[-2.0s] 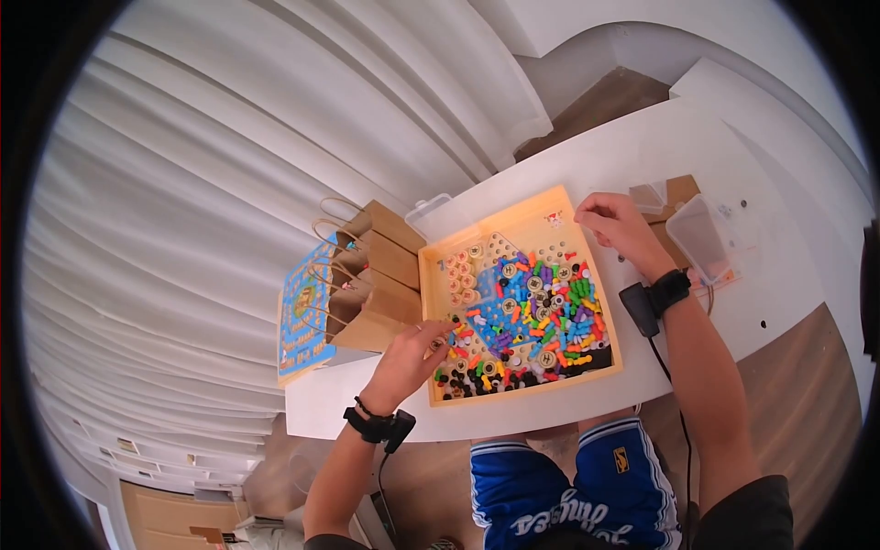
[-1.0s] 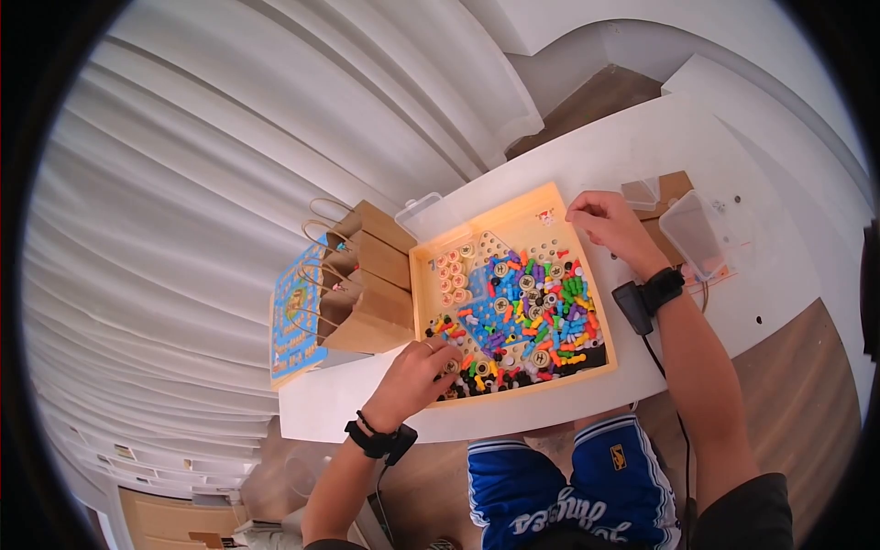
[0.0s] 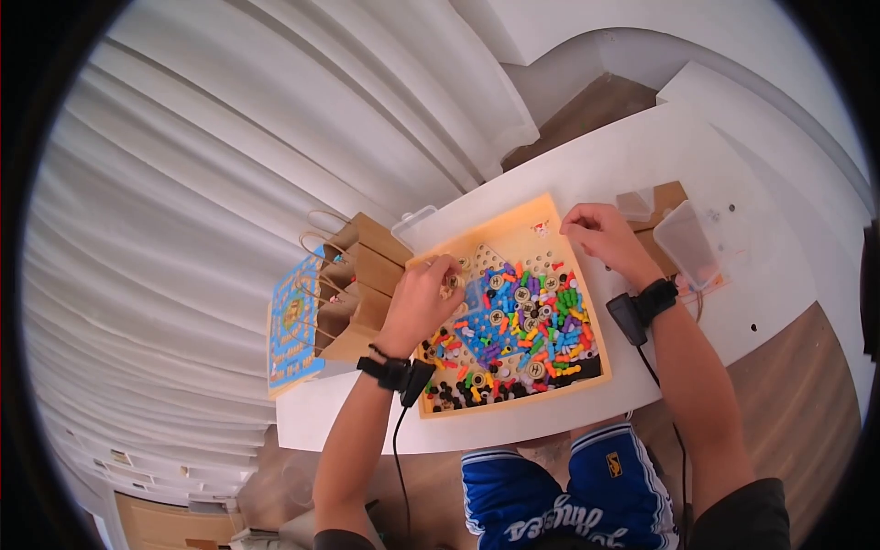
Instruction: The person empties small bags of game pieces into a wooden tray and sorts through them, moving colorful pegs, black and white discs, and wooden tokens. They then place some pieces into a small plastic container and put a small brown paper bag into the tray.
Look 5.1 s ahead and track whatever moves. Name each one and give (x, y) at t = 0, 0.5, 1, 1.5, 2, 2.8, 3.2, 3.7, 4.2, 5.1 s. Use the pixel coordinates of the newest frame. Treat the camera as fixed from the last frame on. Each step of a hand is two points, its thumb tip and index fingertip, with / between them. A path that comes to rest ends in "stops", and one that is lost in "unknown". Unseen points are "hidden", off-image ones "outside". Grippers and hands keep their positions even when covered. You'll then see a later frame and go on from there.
round wooden chess token: (448, 285) (465, 274) hidden hidden hidden hidden hidden hidden hidden hidden
round wooden chess token: (523, 294) (523, 294) (523, 294) hidden hidden (527, 310) (511, 299) (466, 288) stops
left hand: (458, 291)/(455, 275) (469, 280)/(464, 263) (470, 280)/(468, 262) (518, 301)/(527, 288) (520, 304)/(526, 287) (525, 317)/(532, 302) (516, 312)/(522, 295) (466, 295)/(464, 281) (472, 293)/(469, 277) (430, 321)/(425, 330)

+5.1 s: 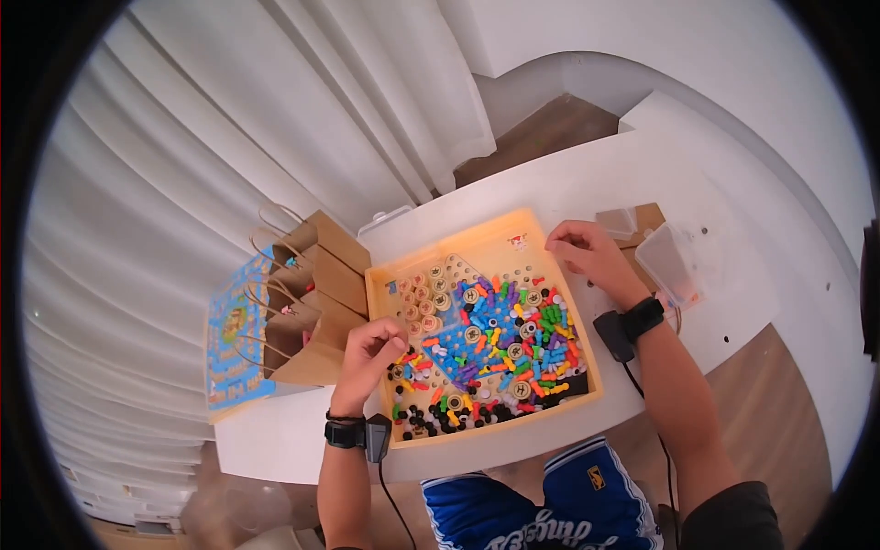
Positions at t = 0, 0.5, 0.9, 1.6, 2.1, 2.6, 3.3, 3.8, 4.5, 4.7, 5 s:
round wooden chess token: (516, 351) (516, 351) (516, 351) (496, 357) (483, 362) (396, 333) (382, 352) stops
left hand: (404, 338)/(398, 348) (393, 353)/(389, 362) (390, 356)/(384, 366) stops
right hand: (552, 247)/(552, 252) (547, 249)/(547, 248) (529, 319)/(511, 308) (503, 339)/(492, 327) (505, 366)/(493, 353) (431, 331)/(428, 315) (430, 322)/(426, 314) (445, 333)/(429, 325) (446, 332)/(426, 327) (461, 301)/(451, 294) (463, 308)/(456, 297)

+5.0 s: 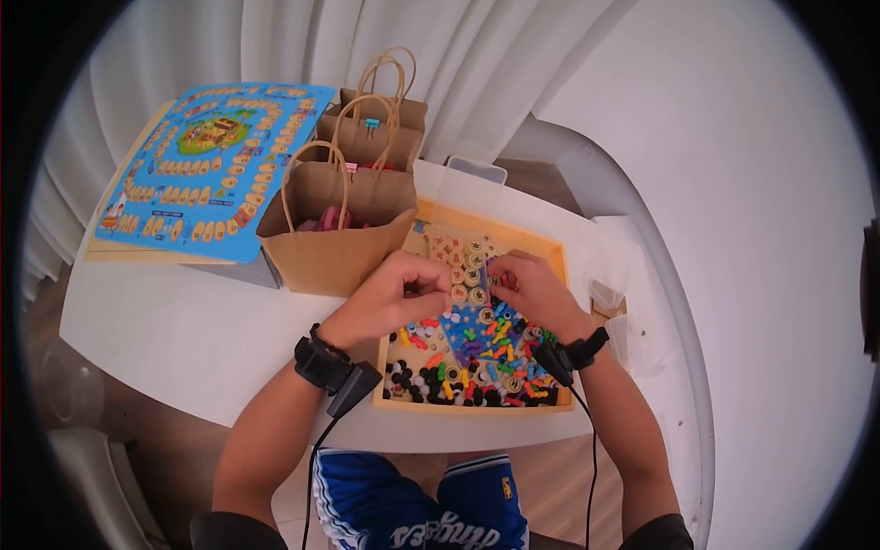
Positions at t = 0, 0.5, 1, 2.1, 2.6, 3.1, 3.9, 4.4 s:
round wooden chess token: (485, 315) (487, 316) (496, 281) (456, 254) hidden hidden hidden hidden
round wooden chess token: (513, 385) (513, 385) (513, 385) (513, 385) (513, 385) (513, 385) (515, 382) (524, 363)
right hand: (498, 290)/(495, 276) (489, 323)/(498, 307) (492, 284)/(504, 274) (456, 253)/(464, 247) (534, 334)/(536, 323) (531, 345)/(531, 332) (518, 397)/(509, 384) (524, 377)/(519, 364)

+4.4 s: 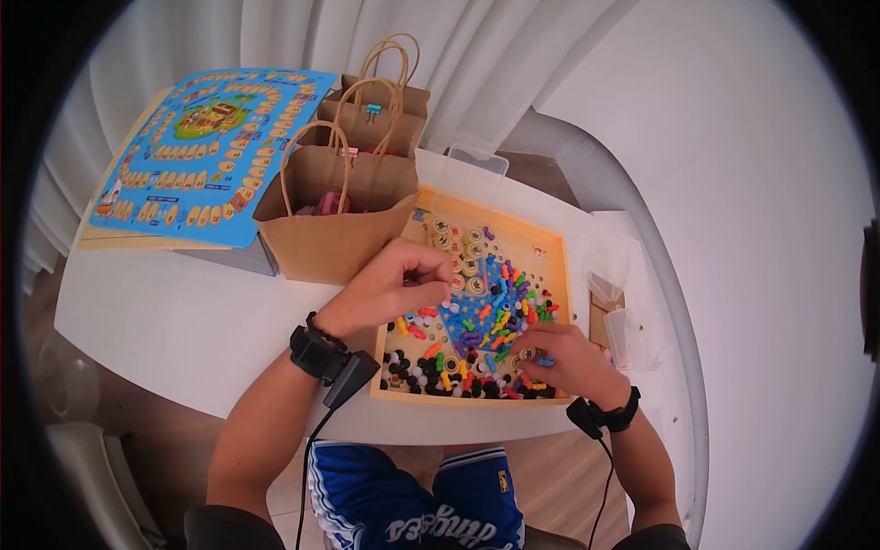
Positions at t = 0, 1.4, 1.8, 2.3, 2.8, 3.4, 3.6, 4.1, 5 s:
round wooden chess token: (524, 355) (523, 313) (465, 254) (459, 262) (461, 275) hidden hidden hidden hidden
right hand: (523, 369)/(518, 355) (521, 327)/(514, 304) (452, 267)/(456, 247) (453, 277)/(455, 261) (442, 291)/(451, 278) (426, 333)/(412, 315) (446, 347)/(428, 329) (447, 351)/(436, 333) (467, 358)/(461, 349)

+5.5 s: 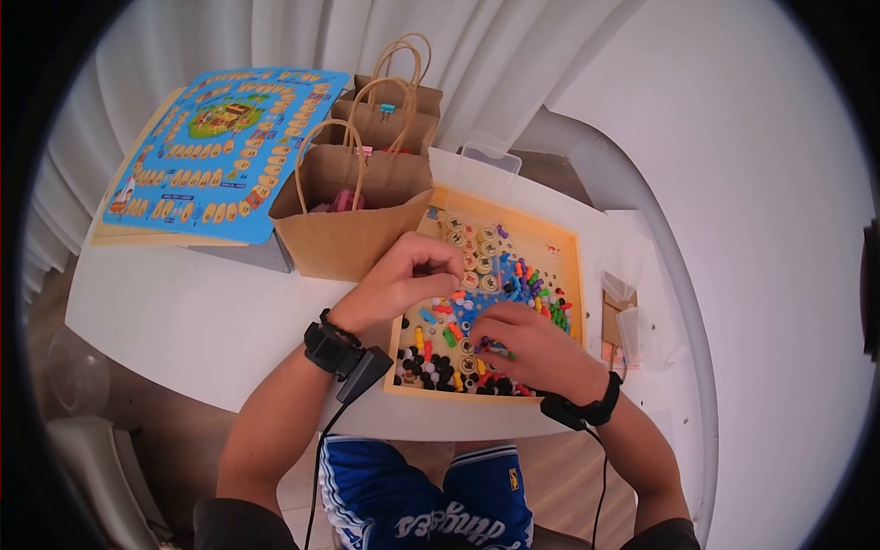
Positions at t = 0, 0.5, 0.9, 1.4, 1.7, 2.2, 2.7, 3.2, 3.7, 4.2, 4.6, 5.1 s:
round wooden chess token: (469, 366) (469, 366) (464, 366) (471, 355) (498, 244) (479, 237) hidden hidden hidden hidden hidden hidden
right hand: (485, 357)/(478, 342) (478, 364)/(467, 343) (468, 377)/(460, 359) (477, 370)/(473, 352) (497, 250)/(506, 236) (479, 241)/(485, 231) (504, 262)/(505, 254) (528, 368)/(523, 350) (566, 354)/(575, 349) (556, 362)/(545, 354) (542, 369)/(536, 350) (548, 332)/(544, 320)

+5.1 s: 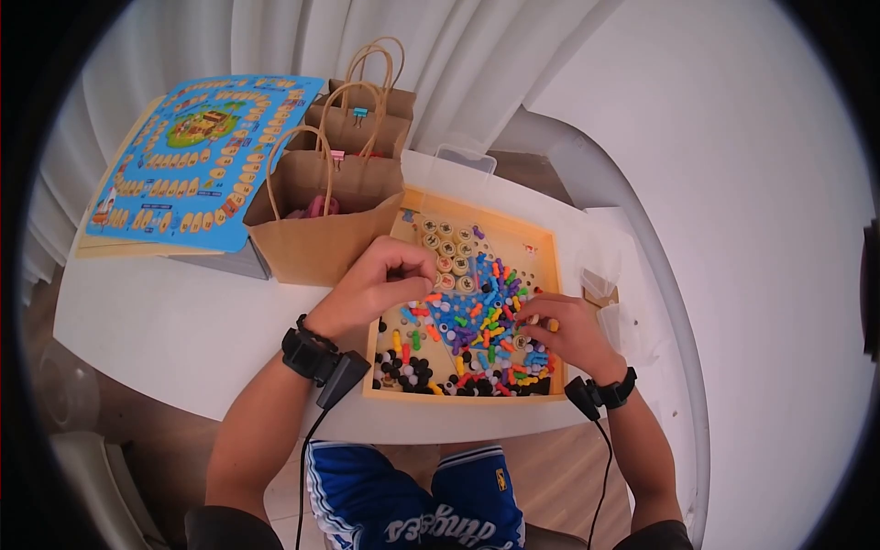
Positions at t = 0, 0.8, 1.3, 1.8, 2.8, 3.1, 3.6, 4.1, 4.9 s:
round wooden chess token: (520, 340) (524, 338) (532, 337) (520, 313) (455, 282) (450, 283) hidden hidden hidden
left hand: (427, 290)/(418, 296) (427, 290)/(416, 297) (426, 290)/(417, 295) (430, 288)/(421, 294) (428, 290)/(419, 295) (429, 289)/(420, 294) (427, 289)/(420, 293) (424, 287)/(413, 292) (435, 272)/(423, 282)
right hand: (527, 332)/(522, 319) (527, 348)/(523, 333) (524, 347)/(521, 332) (523, 324)/(525, 307) (458, 288)/(470, 277) (452, 290)/(461, 279) (560, 240)/(557, 249) (600, 255)/(597, 267) (582, 259)/(580, 276)

